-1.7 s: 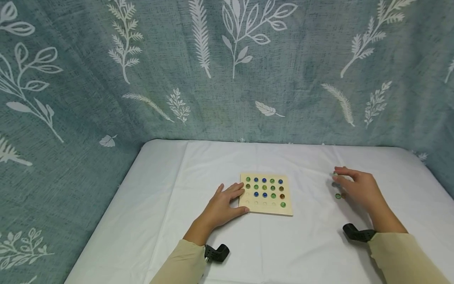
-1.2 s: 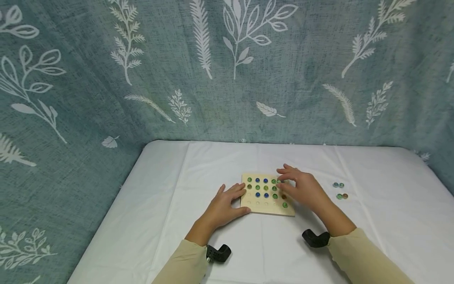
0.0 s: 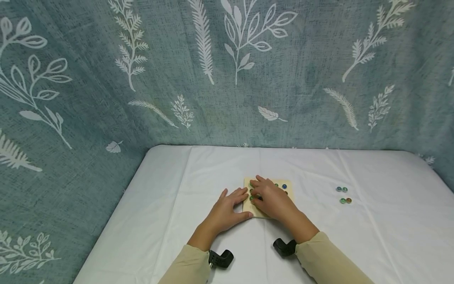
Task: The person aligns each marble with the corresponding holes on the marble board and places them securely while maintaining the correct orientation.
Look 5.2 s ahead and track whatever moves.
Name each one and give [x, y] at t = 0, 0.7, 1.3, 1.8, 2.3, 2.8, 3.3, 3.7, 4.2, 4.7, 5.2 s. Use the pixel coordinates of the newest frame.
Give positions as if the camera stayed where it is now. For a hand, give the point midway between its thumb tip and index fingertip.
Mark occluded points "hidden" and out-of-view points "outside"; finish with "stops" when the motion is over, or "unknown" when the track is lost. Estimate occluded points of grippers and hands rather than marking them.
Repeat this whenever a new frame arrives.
pale green glass marble: [345, 189] [345, 189] [345, 189] [345, 189] [345, 189] [345, 189] [345, 188] [320, 185] [284, 202] [278, 208] [278, 209]
right hand: [255, 197] [279, 187] [333, 177] [349, 182] [346, 184] [345, 187] [344, 185] [321, 181] [286, 201] [281, 208] [285, 201]

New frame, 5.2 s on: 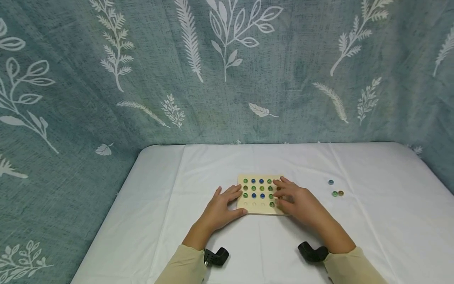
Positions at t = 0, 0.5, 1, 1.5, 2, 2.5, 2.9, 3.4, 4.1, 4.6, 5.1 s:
light blue glass marble: [331, 182] [331, 182] [331, 182] [330, 182] [329, 183] [328, 184] [327, 184] [326, 186] [281, 191] [268, 200] [263, 202]
right hand: [278, 197] [318, 173] [335, 174] [331, 178] [328, 181] [328, 182] [327, 184] [323, 184] [284, 190] [269, 203] [264, 202]

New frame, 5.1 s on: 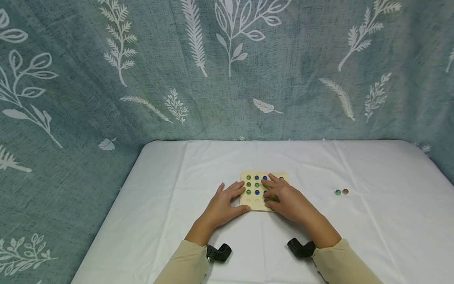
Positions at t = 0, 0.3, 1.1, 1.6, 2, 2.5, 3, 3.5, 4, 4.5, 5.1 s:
amber glass marble: [345, 192] [345, 192] [345, 192] [345, 192] [345, 192] [346, 192] [345, 192] [326, 188] [291, 195] [267, 198] [260, 200]
right hand: [268, 200] [268, 200] [278, 198] [321, 187] [345, 185] [344, 189] [344, 189] [326, 186] [293, 195] [270, 198] [262, 201]

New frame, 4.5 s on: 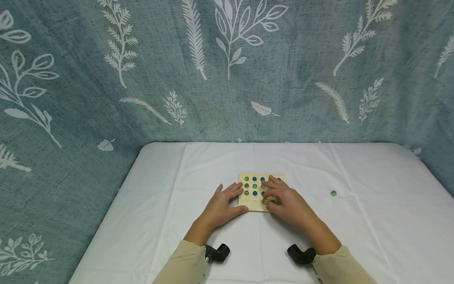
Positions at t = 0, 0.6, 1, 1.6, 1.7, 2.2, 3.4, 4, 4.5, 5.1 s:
amber glass marble: [265, 199] [257, 201] stops
green glass marble: [333, 193] [333, 193] [333, 193] [333, 193] [333, 193] [333, 193] [334, 193] [334, 192] [323, 190] [292, 189]
right hand: [267, 199] [260, 202] [259, 202] [261, 202] [264, 201] [298, 190] [333, 189] [332, 190] [323, 187] [294, 189]

